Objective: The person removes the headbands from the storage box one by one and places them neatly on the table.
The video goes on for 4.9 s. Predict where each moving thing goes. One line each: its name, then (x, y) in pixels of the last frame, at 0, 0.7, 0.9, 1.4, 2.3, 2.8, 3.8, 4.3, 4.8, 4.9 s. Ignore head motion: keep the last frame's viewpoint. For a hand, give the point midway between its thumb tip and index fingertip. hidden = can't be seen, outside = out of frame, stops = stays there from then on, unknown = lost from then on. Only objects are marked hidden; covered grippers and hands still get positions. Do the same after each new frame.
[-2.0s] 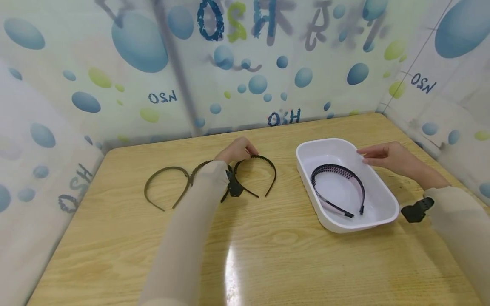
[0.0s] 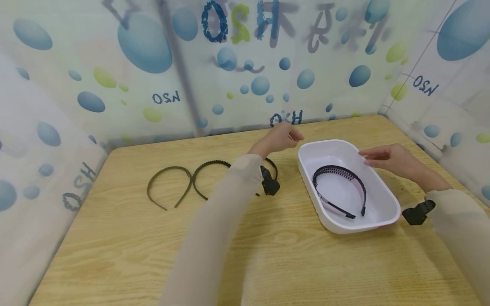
black toothed headband: (335, 167) (335, 167) (335, 167) (335, 167) (339, 169) (339, 168) (343, 155) (345, 148) (334, 130) (329, 128)
left hand: (296, 141) (323, 151) (331, 154) (340, 161) (336, 168) (332, 166) (341, 157) (345, 151) (334, 131) (330, 129)

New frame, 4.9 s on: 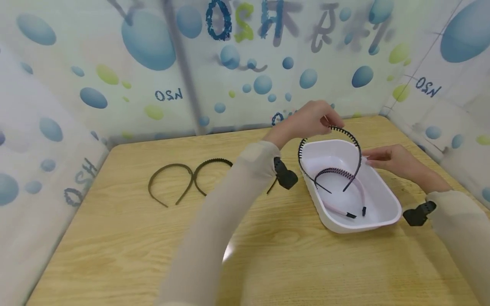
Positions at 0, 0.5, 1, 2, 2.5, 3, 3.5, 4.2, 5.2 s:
black toothed headband: (332, 128) (299, 134) (274, 150) (222, 169) (195, 178) (175, 185) (170, 194) (167, 203) (167, 208)
left hand: (333, 128) (302, 137) (279, 153) (226, 172) (198, 180) (178, 187) (170, 195) (164, 204) (166, 208)

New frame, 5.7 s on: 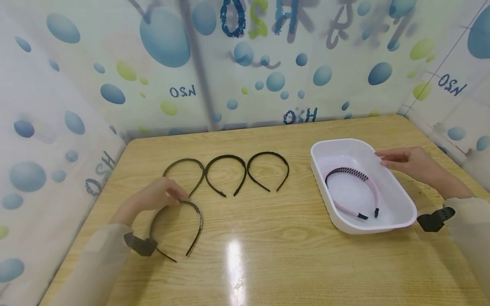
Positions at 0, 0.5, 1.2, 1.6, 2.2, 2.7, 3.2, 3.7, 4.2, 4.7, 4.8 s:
left hand: (179, 200) (189, 180) (242, 153) (282, 149) (316, 147) (336, 153) (348, 160) (345, 166) (335, 169) stops

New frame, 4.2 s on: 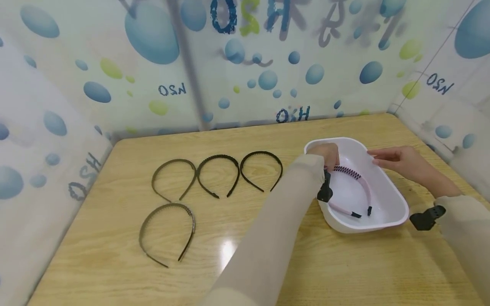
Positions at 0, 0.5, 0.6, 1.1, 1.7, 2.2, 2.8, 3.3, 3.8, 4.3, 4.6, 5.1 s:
pink headband with black teeth: (342, 167) (342, 167) (342, 165) (341, 161) (340, 155) (343, 145) (339, 131) (316, 130) (287, 134) (261, 141) (246, 148) (229, 157)
left hand: (328, 168) (330, 168) (331, 167) (335, 162) (335, 157) (339, 148) (332, 133) (311, 132) (283, 136) (255, 144) (242, 150) (225, 159)

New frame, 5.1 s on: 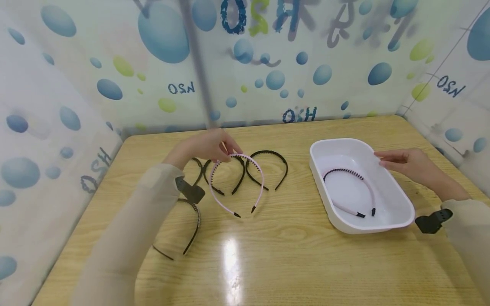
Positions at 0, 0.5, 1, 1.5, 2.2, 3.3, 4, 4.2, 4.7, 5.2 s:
pink headband with black teeth: (236, 155) (229, 172) (228, 181) (228, 191) (227, 195) stops
left hand: (231, 157) (224, 174) (223, 183) (225, 192) (225, 197) (226, 200) (228, 185) (236, 174) (273, 160) (307, 157)

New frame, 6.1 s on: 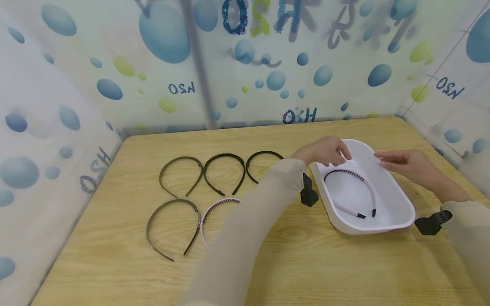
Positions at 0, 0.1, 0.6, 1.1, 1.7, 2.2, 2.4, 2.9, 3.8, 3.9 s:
pink headband with black teeth: (345, 171) (345, 171) (345, 171) (345, 171) (348, 171) (349, 172) (349, 172) (349, 168) (349, 160) (349, 158)
left hand: (343, 161) (347, 161) (356, 160) (357, 163) (348, 171) (345, 169) (344, 169) (344, 166) (346, 160) (345, 159)

